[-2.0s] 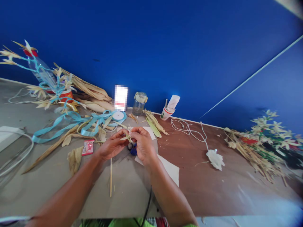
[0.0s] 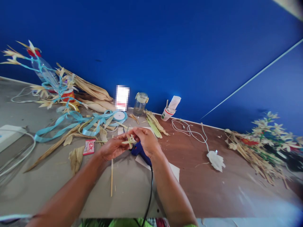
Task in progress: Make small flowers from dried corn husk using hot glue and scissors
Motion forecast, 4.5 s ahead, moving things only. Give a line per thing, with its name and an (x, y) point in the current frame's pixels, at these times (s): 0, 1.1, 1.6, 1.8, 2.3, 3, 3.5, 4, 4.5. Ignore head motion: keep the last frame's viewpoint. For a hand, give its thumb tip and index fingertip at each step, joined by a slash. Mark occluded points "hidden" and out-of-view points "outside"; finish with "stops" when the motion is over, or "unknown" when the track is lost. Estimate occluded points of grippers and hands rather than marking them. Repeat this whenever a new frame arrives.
small corn husk flower: (131, 141) (125, 130) (126, 130) (127, 129) (127, 129) (129, 131) (127, 131) (126, 131) (124, 130)
left hand: (129, 142)/(130, 139) (125, 133)/(124, 132) (127, 132)/(126, 131) (127, 132)/(126, 129) (127, 132)/(126, 128) (128, 134)/(127, 131) (128, 136)/(127, 132) (127, 135)/(126, 133) (125, 134)/(126, 132)
right hand: (134, 128)/(131, 134) (124, 134)/(125, 129) (125, 132)/(126, 131) (126, 132)/(127, 132) (129, 132)/(129, 131) (133, 127)/(133, 132) stops

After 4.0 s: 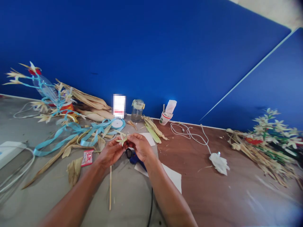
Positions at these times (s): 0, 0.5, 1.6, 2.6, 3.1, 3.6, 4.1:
small corn husk flower: (123, 139) (121, 139) (120, 139) (117, 138) (117, 136) (118, 138) (121, 139)
left hand: (123, 143)/(123, 141) (121, 143)/(123, 140) (120, 143)/(122, 140) (117, 140)/(118, 142) (116, 139)/(117, 140) (118, 141)/(117, 138) (121, 141)/(120, 139)
right hand: (127, 137)/(128, 139) (127, 137)/(127, 140) (126, 137)/(126, 140) (130, 133)/(127, 139) (131, 132)/(128, 138) (126, 140)/(125, 139) (127, 141)/(126, 139)

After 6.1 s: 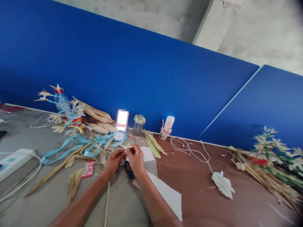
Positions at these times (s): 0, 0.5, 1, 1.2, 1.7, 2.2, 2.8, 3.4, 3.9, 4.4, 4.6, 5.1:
small corn husk flower: (127, 147) (124, 147) (125, 148) (126, 148) (128, 148) (129, 150) (130, 151) (127, 152) (127, 154) stops
left hand: (127, 153)/(128, 153) (124, 152)/(125, 153) (124, 152)/(125, 152) (125, 153)/(126, 153) (127, 154)/(127, 155) (127, 154)/(127, 154) (129, 156)/(130, 156) (126, 156)/(129, 158) (128, 158)/(129, 160) (130, 157)/(128, 162) (130, 156)/(129, 159) (129, 157)/(129, 157)
right hand: (127, 150)/(128, 149) (125, 152)/(126, 149) (136, 145)/(133, 143) (136, 144)/(132, 142) (132, 148)/(128, 147) (133, 147)/(131, 149) (133, 146)/(133, 148) (129, 150)/(129, 152) (130, 155)/(128, 154) (131, 154)/(129, 155) stops

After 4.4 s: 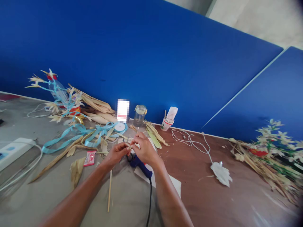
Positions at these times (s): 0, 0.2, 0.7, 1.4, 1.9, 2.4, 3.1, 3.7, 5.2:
right hand: (133, 145)/(130, 146) (133, 144)/(130, 145) (132, 143)/(130, 145) (134, 143)/(128, 140) (132, 144)/(129, 145) (137, 137)/(134, 136) (135, 140)/(131, 142) (134, 142)/(131, 145) (133, 142)/(133, 148)

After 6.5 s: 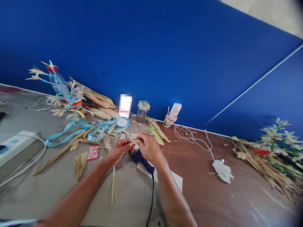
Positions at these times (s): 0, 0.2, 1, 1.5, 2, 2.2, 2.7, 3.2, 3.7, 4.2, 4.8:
small corn husk flower: (134, 141) (134, 142) (135, 141) (134, 143) (135, 143) (135, 143) (135, 143) (135, 145) (133, 146) stops
left hand: (133, 144)/(133, 149) (133, 144)/(135, 147) (115, 130)/(113, 129) (134, 145)/(135, 142) (130, 140)/(132, 137) (135, 143)/(134, 140) (135, 143)/(134, 142) (134, 144)/(134, 145) (134, 144)/(134, 146) (134, 146)/(134, 146) (132, 145)/(131, 145)

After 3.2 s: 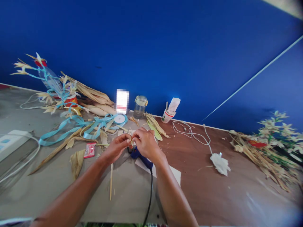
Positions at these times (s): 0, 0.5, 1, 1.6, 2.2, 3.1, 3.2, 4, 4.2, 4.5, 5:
small corn husk flower: (132, 141) (130, 143) (129, 145) (129, 143) (122, 135) stops
blue hot glue gun: (141, 156) (141, 156) (141, 156) (141, 156) (138, 152) (144, 147) (142, 147) (141, 149) stops
left hand: (131, 141)/(132, 141) (132, 141)/(131, 143) (131, 143)/(131, 143) (129, 142)/(128, 141) (120, 134)/(118, 133) (121, 134)/(119, 134) (121, 134)/(118, 134) (123, 135)/(121, 135) stops
right hand: (136, 138)/(133, 140) (135, 139)/(132, 142) (133, 140)/(131, 144) (134, 137)/(131, 138) (138, 163)/(143, 150) (145, 158)/(141, 148) (142, 155)/(136, 150) (141, 154)/(135, 156) (139, 154)/(135, 157) stops

